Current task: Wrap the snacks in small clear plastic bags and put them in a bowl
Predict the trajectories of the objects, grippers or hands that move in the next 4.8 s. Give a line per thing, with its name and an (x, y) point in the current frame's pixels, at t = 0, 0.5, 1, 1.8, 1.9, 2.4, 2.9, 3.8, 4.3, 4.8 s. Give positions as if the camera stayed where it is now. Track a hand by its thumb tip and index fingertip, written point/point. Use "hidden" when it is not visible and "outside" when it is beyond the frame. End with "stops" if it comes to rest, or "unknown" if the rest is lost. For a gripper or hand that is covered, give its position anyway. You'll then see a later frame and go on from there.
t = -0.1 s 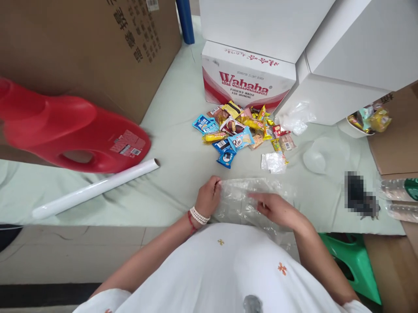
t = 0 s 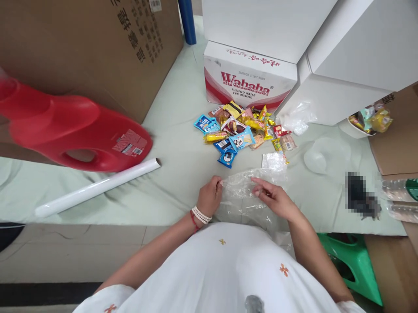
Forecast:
clear plastic wrap: (247, 197) (245, 198) (251, 199) (249, 197) (249, 197) (249, 197) (249, 197) (249, 189) (246, 186) (243, 185)
light blue snack packet: (242, 140) (242, 140) (242, 140) (242, 140) (242, 139) (267, 171) (246, 189) (247, 190) (247, 190) (243, 186)
left hand: (221, 182)/(222, 184) (221, 179)/(219, 188) (229, 194)/(241, 194) (223, 201)/(229, 180) (223, 196)/(228, 180) (232, 194)/(233, 175) (215, 185)/(215, 172) (209, 187)/(209, 192) (209, 180)/(215, 173) (232, 196)/(238, 194)
right hand: (255, 193)/(249, 180) (263, 210)/(254, 211) (257, 200)/(251, 189) (261, 159)/(260, 149) (250, 142)/(255, 126) (273, 179)/(273, 172) (261, 201)/(254, 189) (279, 202)/(274, 204) (249, 170)/(246, 155) (253, 198)/(238, 190)

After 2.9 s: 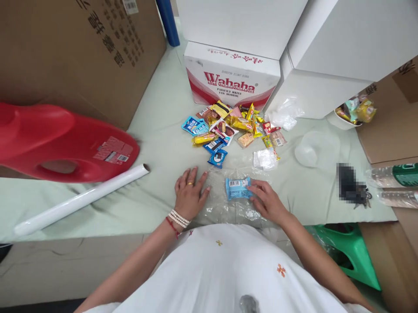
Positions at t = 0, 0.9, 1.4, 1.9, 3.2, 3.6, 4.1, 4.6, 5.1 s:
clear plastic wrap: (236, 197) (239, 188) (236, 184) (234, 184) (247, 186) (234, 187) (300, 155) (308, 151) (308, 152)
light blue snack packet: (238, 188) (240, 189) (240, 189) (236, 185) (245, 186) (234, 189) (302, 157) (309, 151) (310, 152)
left hand: (208, 186)/(207, 173) (201, 188)/(202, 193) (200, 181)/(205, 174) (226, 196)/(232, 194) (242, 188)/(234, 175) (234, 187)/(232, 183) (224, 184)/(224, 184) (207, 197)/(204, 197) (210, 194)/(208, 197)
right hand: (254, 198)/(247, 188) (272, 198)/(267, 201) (241, 169)/(237, 154) (246, 196)/(231, 190) (259, 183)/(257, 182) (234, 204)/(231, 187) (299, 166)/(306, 157) (313, 147)/(314, 148) (275, 164)/(274, 166)

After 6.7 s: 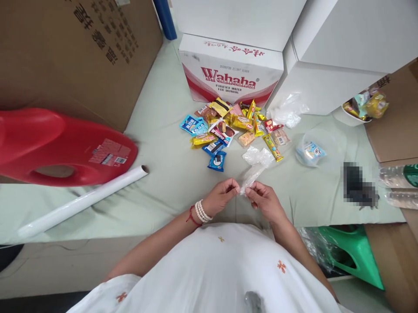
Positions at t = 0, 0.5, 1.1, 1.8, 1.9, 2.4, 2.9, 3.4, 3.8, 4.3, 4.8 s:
clear plastic wrap: (251, 177) (250, 185) (246, 186) (242, 183) (245, 182) (237, 197) (228, 194) (234, 202) (232, 192) (244, 194) (245, 194)
left hand: (243, 188)/(237, 193) (241, 191)/(234, 196) (239, 190)/(232, 195) (215, 174)/(211, 178) (216, 177)/(214, 182) (223, 205)/(228, 209) (210, 197)/(213, 201) (219, 210)/(222, 213) (218, 193)/(214, 177) (239, 185)/(238, 182) (234, 179)/(230, 181)
right hand: (244, 189)/(245, 194) (249, 193)/(249, 198) (249, 193)/(249, 197) (277, 191)/(274, 192) (287, 187)/(287, 185) (239, 196)/(241, 197) (239, 198)/(247, 202) (233, 197)/(239, 199) (239, 202)/(240, 207) (249, 210)/(249, 213) (255, 203)/(261, 208)

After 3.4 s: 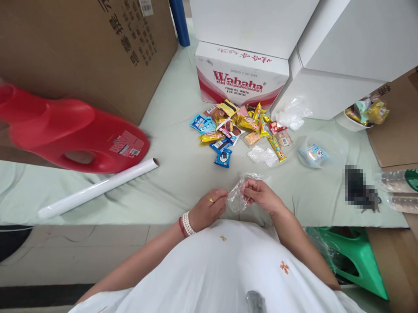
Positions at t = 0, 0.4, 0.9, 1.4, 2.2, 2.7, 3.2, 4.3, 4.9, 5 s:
clear plastic wrap: (239, 195) (237, 186) (248, 188) (250, 188) (250, 184) (240, 176) (234, 175) (252, 186) (241, 195) (241, 195)
yellow snack packet: (249, 124) (249, 124) (249, 124) (249, 124) (249, 124) (249, 124) (249, 124) (249, 124) (256, 121) (252, 149)
left hand: (224, 203)/(227, 206) (224, 186)/(221, 171) (244, 180)/(243, 178) (239, 174)/(235, 176) (241, 171)/(239, 179) (230, 165)/(238, 170) (209, 162)/(218, 165) (225, 202)/(232, 187) stops
right hand: (239, 190)/(244, 193) (243, 196)/(245, 200) (253, 205)/(252, 208) (258, 197)/(264, 203) (256, 178)/(255, 184) (256, 174)/(255, 177) (262, 172)/(264, 176) (279, 165)/(280, 170) (260, 132)/(262, 120) (256, 154)/(252, 145)

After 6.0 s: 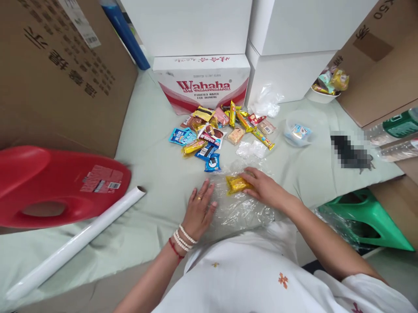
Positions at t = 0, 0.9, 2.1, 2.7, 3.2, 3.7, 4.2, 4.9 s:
clear plastic wrap: (240, 198) (237, 179) (233, 183) (239, 179) (241, 181) (234, 171) (308, 115) (282, 119)
yellow snack packet: (238, 183) (238, 180) (231, 183) (236, 180) (240, 181) (234, 172) (308, 115) (282, 119)
left hand: (213, 202)/(216, 185) (209, 176)/(210, 186) (212, 184)/(215, 178) (230, 182)/(236, 181) (234, 185)/(229, 181) (235, 186)/(234, 184) (235, 182)/(237, 177) (229, 181)/(230, 178)
right hand: (246, 190)/(240, 175) (258, 172)/(261, 178) (244, 192)/(228, 190) (246, 191)/(233, 185) (255, 174)/(254, 174) (237, 189)/(234, 175) (314, 109)/(309, 112) (245, 152)/(245, 153)

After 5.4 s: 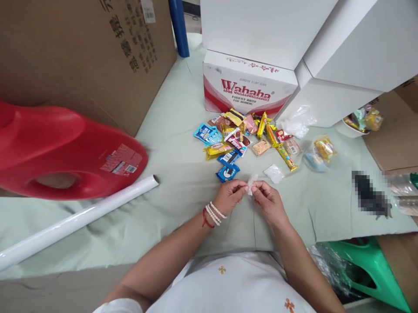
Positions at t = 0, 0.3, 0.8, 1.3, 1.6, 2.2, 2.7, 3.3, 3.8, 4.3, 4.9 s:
clear plastic wrap: (251, 185) (256, 188) (253, 188) (259, 192) (259, 197) (248, 187) (256, 192) (253, 190) (252, 187) (264, 175) (250, 172)
left hand: (252, 187)/(248, 191) (250, 184)/(245, 187) (248, 183)/(244, 188) (242, 178)/(242, 177) (255, 199)/(249, 196) (249, 189)/(247, 197) (252, 191)/(250, 198) (251, 191)/(248, 197) (251, 190)/(245, 194) (246, 182)/(242, 185) (235, 173)/(232, 180)
right hand: (252, 187)/(251, 190) (257, 187)/(256, 192) (259, 182)/(259, 187) (272, 190)/(270, 195) (269, 187)/(266, 189) (256, 185)/(254, 182) (266, 190)/(264, 192) (266, 196)/(265, 193) (276, 186)/(273, 190) unknown

